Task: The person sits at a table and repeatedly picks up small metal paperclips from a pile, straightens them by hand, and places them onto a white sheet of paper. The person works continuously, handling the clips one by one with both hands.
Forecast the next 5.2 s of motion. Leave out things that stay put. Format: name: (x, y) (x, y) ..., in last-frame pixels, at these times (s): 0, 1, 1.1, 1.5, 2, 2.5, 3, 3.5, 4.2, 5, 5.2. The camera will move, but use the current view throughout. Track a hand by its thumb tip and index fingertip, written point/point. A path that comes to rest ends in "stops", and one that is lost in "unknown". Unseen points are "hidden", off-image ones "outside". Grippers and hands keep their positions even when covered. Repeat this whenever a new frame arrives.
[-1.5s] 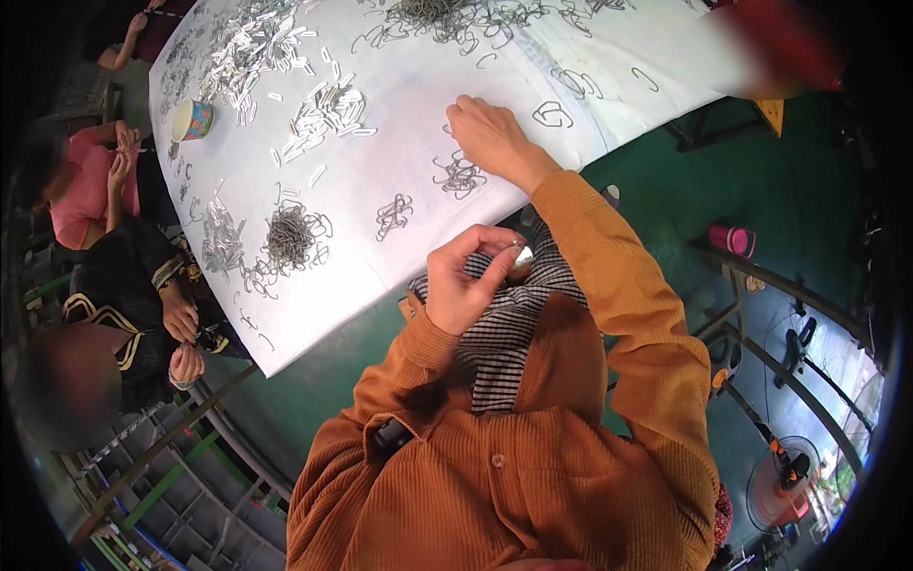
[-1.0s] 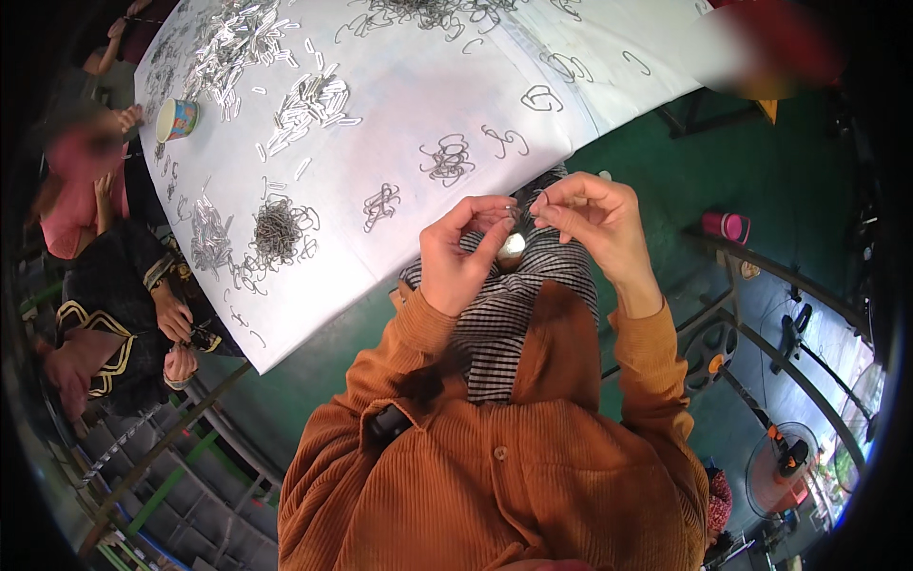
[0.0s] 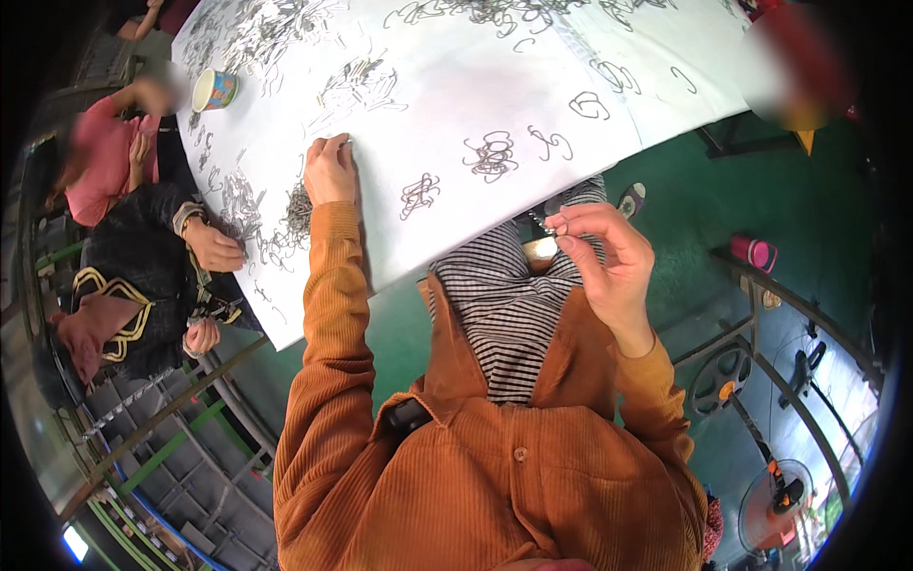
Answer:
metal link chain: (545, 226) (549, 207) (550, 211) (554, 213) (572, 222) (569, 219) (572, 219) (570, 225) (546, 230) (568, 216) (575, 227)
flat silver clip: (347, 141) (544, 199) hidden hidden hidden hidden hidden hidden hidden hidden hidden
dark wire hook: (524, 44) (524, 44) (524, 44) (524, 44) (524, 44) (551, 90) (581, 215) hidden hidden hidden hidden
flat silver clip: hidden hidden hidden hidden hidden hidden hidden hidden (434, 154) (562, 212) hidden
left hand: (344, 145)/(345, 136) (542, 211)/(544, 192) (542, 218)/(549, 201) (545, 226)/(553, 208) (561, 230)/(576, 210) (560, 227)/(572, 206) (562, 224)/(560, 187) (445, 144)/(455, 122) (449, 156)/(455, 140) (562, 223)/(568, 205) (563, 229)/(572, 214)
right hand: (561, 235)/(567, 232) (555, 227)/(562, 221) (579, 201)/(580, 196) (542, 37)/(522, 20) (513, 68)/(512, 63) (561, 101)/(555, 97) (583, 220)/(587, 216) (594, 237)/(600, 234) (563, 239)/(570, 236) (575, 232)/(578, 228) (577, 236)/(580, 232)

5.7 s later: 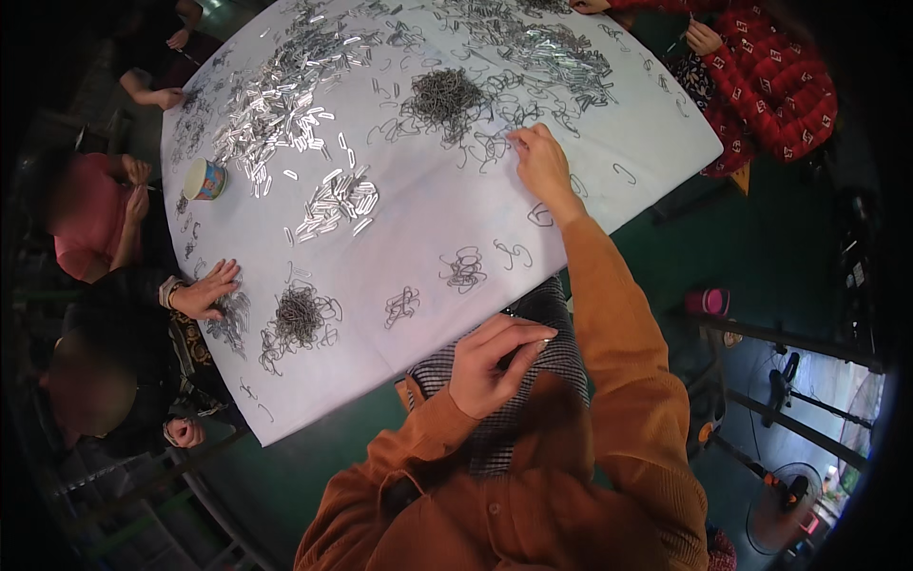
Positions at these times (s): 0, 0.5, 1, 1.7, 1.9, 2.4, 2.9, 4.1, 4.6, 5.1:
metal link chain: (549, 338) (545, 341) (544, 336) (547, 335) (537, 328) (537, 324) (526, 342) (528, 322) (530, 329) (522, 313)
dark wire hook: hidden hidden (498, 151) (520, 168) (532, 228) (544, 319) hidden hidden hidden hidden
left hand: (535, 343)/(547, 332) (537, 344)/(548, 333) (534, 339)/(544, 329) (533, 342)/(544, 329) (531, 336)/(537, 322) (532, 337)/(520, 301) (372, 287)/(381, 268) (523, 324)/(518, 308) (522, 335)/(522, 325) (520, 321)/(518, 311)
right hand: (522, 153)/(510, 142) (498, 155)/(499, 151) (502, 163)/(499, 155) (530, 170)/(523, 158) (540, 240)/(536, 239) (547, 326)/(551, 321) (554, 340)/(561, 339) (535, 334)/(543, 332) (557, 275)/(555, 271) (527, 187)/(517, 181)

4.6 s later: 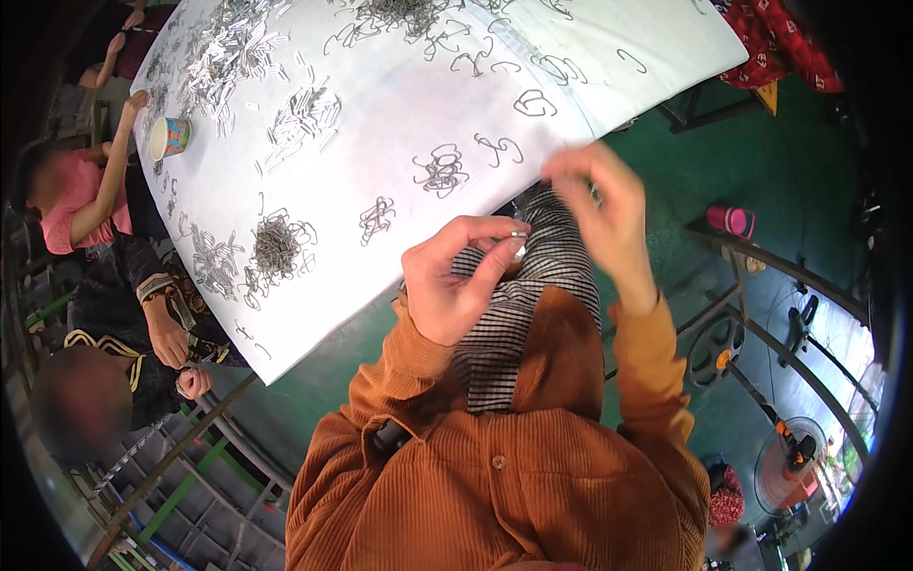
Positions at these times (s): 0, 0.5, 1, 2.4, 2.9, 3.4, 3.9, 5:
metal link chain: (519, 236) (512, 216) (519, 209) (512, 226) (511, 219) (506, 209) (524, 241) (543, 246)
dark wire hook: (505, 66) (499, 75) (530, 202) hidden hidden hidden hidden hidden
flat silver clip: hidden hidden hidden (285, 162) (455, 174) (503, 197) hidden hidden
left hand: (510, 243)/(509, 231) (509, 226)/(507, 214) (510, 221)/(503, 190) (286, 170)/(285, 160) (442, 189)/(439, 164) (499, 211)/(494, 192) (514, 246)/(511, 235) (530, 251)/(536, 240)
right hand: (553, 169)/(550, 165) (518, 74)/(507, 68) (534, 208)/(537, 205) (530, 231)/(535, 227) (521, 231)/(528, 229) (513, 227)/(520, 219) (520, 70)/(515, 59) (463, 56)/(460, 46)

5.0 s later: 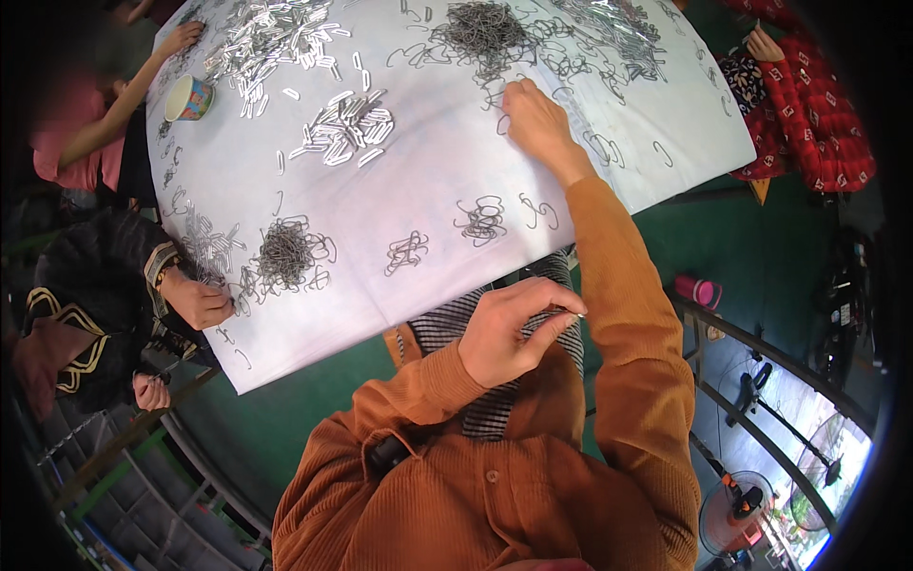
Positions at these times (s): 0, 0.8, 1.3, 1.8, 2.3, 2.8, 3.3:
metal link chain: (579, 315) (578, 300) (597, 287) (597, 280) (568, 283) (561, 280) (560, 274)
dark wire hook: (502, 91) (605, 184) (655, 284) (619, 273) hidden hidden hidden
flat silver clip: hidden hidden hidden hidden hidden (371, 145) (562, 255)
left hand: (567, 318)/(575, 309) (570, 305)/(575, 295) (594, 283)/(599, 259) (590, 279)/(596, 249) (488, 231)/(499, 208) (381, 157)/(384, 146) (557, 267)/(556, 242)
right hand: (514, 111)/(513, 100) (609, 180)/(606, 178) (651, 290)/(654, 283) (618, 278)/(621, 277) (597, 288)/(601, 287) (576, 284)/(581, 284) (567, 286)/(574, 285)

